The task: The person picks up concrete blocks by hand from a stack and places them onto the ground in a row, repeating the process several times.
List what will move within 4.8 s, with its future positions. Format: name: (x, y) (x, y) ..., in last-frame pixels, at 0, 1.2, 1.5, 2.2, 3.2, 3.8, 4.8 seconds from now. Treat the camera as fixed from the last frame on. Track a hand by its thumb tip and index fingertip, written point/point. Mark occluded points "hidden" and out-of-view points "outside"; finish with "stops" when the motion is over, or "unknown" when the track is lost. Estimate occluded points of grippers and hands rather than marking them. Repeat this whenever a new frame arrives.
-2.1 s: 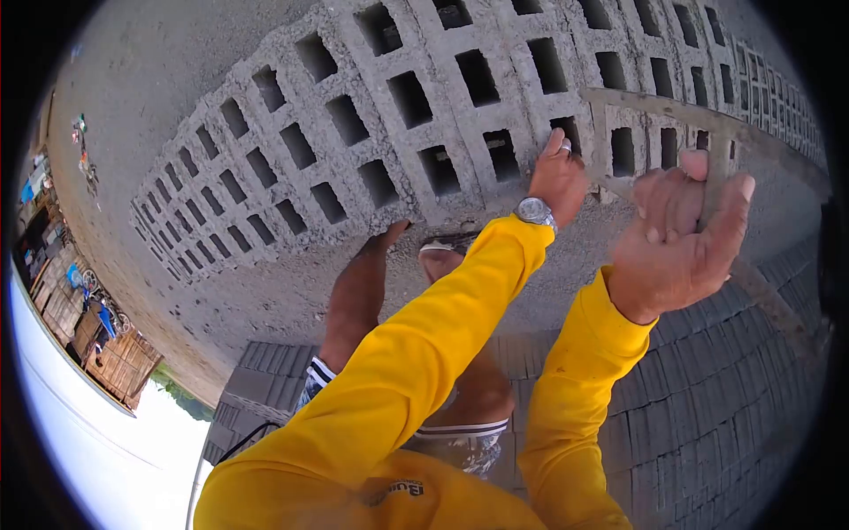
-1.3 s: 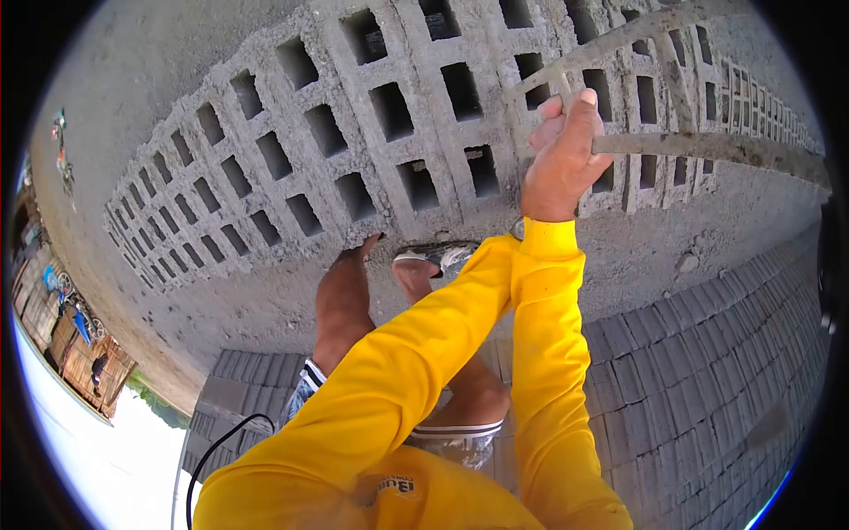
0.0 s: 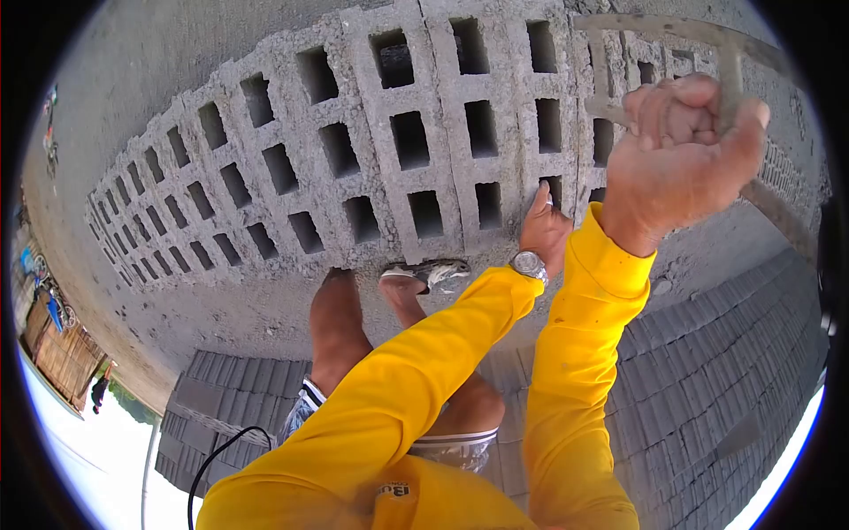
ladder-shaped metal frame: (743, 119) (672, 355) (562, 380) (544, 354) (655, 293) (618, 254) (651, 382)
rough gray hollow concrete block: (548, 126) (548, 126) (548, 126) (536, 160) hidden hidden hidden
left hand: (572, 213)/(573, 208) (551, 230)/(542, 227) (545, 241)/(534, 222) (549, 247)/(530, 221) (471, 359)/(466, 347) (480, 345)/(474, 334) (472, 346)/(468, 338)
right hand: (744, 115)/(671, 88) (669, 345)/(640, 328) (553, 369)/(538, 363) (539, 348)/(526, 339) (622, 271)/(582, 262) (578, 251)/(545, 258) (645, 371)/(602, 346)

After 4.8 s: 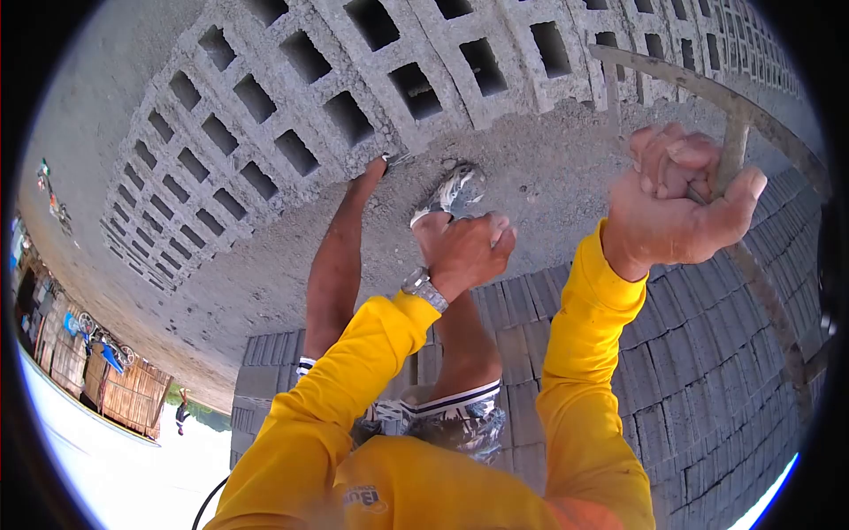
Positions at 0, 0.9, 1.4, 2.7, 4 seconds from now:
ladder-shaped metal frame: (749, 199) (616, 249) (577, 221) (596, 157) (581, 223)
rough gray hollow concrete block: hidden (506, 3) (525, 38) (543, 58) (499, 82)
left hand: (508, 236)/(503, 230) (593, 125)/(588, 86) (567, 110)/(545, 84) (582, 112)/(567, 97) (510, 126)/(506, 121)
right hand: (737, 180)/(667, 158) (593, 243)/(572, 244) (575, 216)/(563, 200) (598, 154)/(584, 140) (586, 214)/(573, 201)

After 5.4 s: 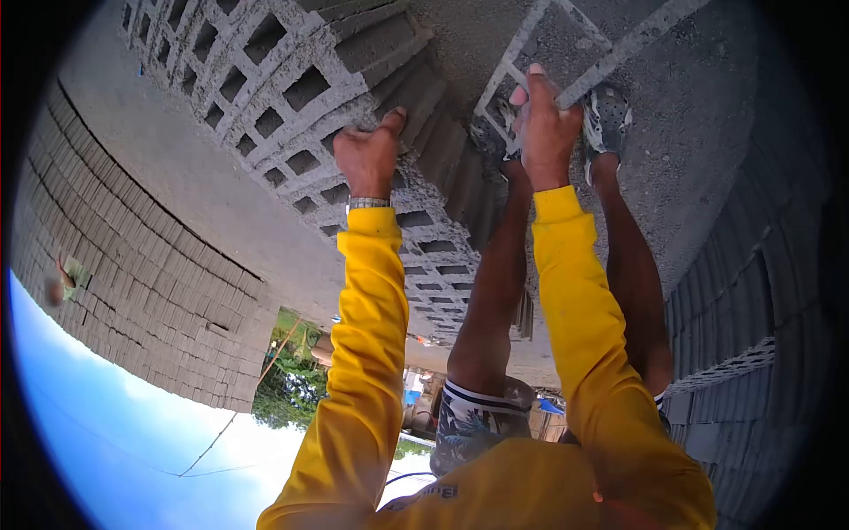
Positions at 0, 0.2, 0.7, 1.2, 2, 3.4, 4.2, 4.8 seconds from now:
ladder-shaped metal frame: (564, 53) (569, 40) (466, 3) (629, 64) (579, 95) (596, 183) (585, 140) (457, 254)
rough gray hollow concrete block: (356, 143) (360, 134) (352, 127) (345, 141) (390, 190) (420, 224) (415, 229) hidden
left hand: (396, 109)/(378, 131) (377, 135)/(347, 170) (377, 133)/(355, 168) (356, 175)/(347, 173) (414, 195)/(399, 220) (458, 213)/(438, 223) (455, 220)/(436, 243) (474, 315)/(462, 306)
right hand: (532, 73)/(522, 87) (536, 55)/(518, 77) (461, 34)/(455, 57) (602, 85)/(583, 105) (551, 96)/(526, 112) (569, 189)/(552, 197) (555, 152)/(539, 160) (505, 309)/(530, 301)

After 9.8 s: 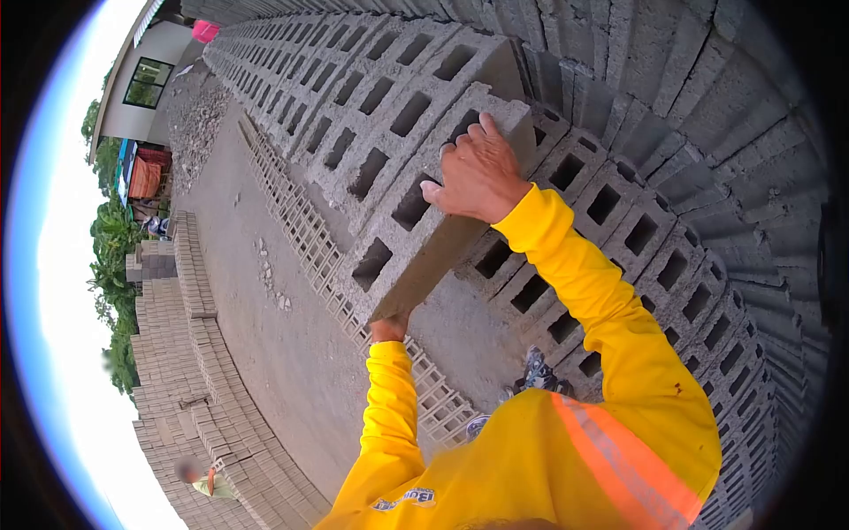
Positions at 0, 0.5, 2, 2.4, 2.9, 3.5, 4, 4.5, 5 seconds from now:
gray three-hole concrete block: (435, 205) (463, 172) hidden hidden (461, 135) stops
gray three-hole concrete block: hidden hidden (490, 488) (493, 478) (491, 471) (438, 376) (495, 266) (490, 297) (484, 252)
left hand: (375, 294)/(388, 282) (433, 262)/(428, 249) (501, 486)/(491, 487) (498, 477)/(495, 479) (492, 478)/(488, 482) (404, 421)/(410, 419) (463, 256)/(456, 259) (349, 331)/(354, 307) (452, 326)/(442, 309)
right hand: (434, 184)/(459, 160) (467, 131)/(493, 121) (589, 393)/(599, 375) (592, 382)/(602, 363) (576, 421)/(581, 409) (586, 433)/(603, 400) (587, 422)/(605, 396) (550, 317)/(573, 281) (488, 222)/(515, 212)

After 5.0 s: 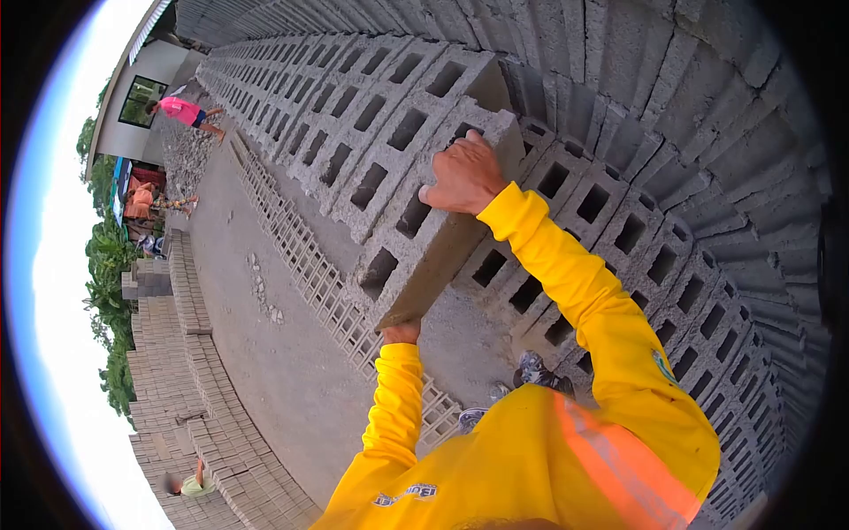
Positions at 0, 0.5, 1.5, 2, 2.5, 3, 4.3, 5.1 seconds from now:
gray three-hole concrete block: (431, 219) (464, 171) (455, 151) stops
gray three-hole concrete block: (506, 493) (506, 493) (506, 493) (509, 491) (510, 489) (509, 459) (480, 258) (482, 222)
left hand: (420, 305)/(411, 290) (443, 276)/(432, 259) (483, 491)/(488, 493) (509, 497)/(497, 499) (504, 489)/(501, 493) (484, 484)/(484, 483) (424, 262)/(430, 243) (451, 300)/(446, 290)
right hand: (429, 188)/(452, 180) (464, 126)/(487, 120) (583, 408)/(597, 385) (580, 397)/(593, 372) (589, 387)/(606, 359) (582, 410)/(591, 393) (578, 339)/(591, 312) (509, 190)/(532, 180)

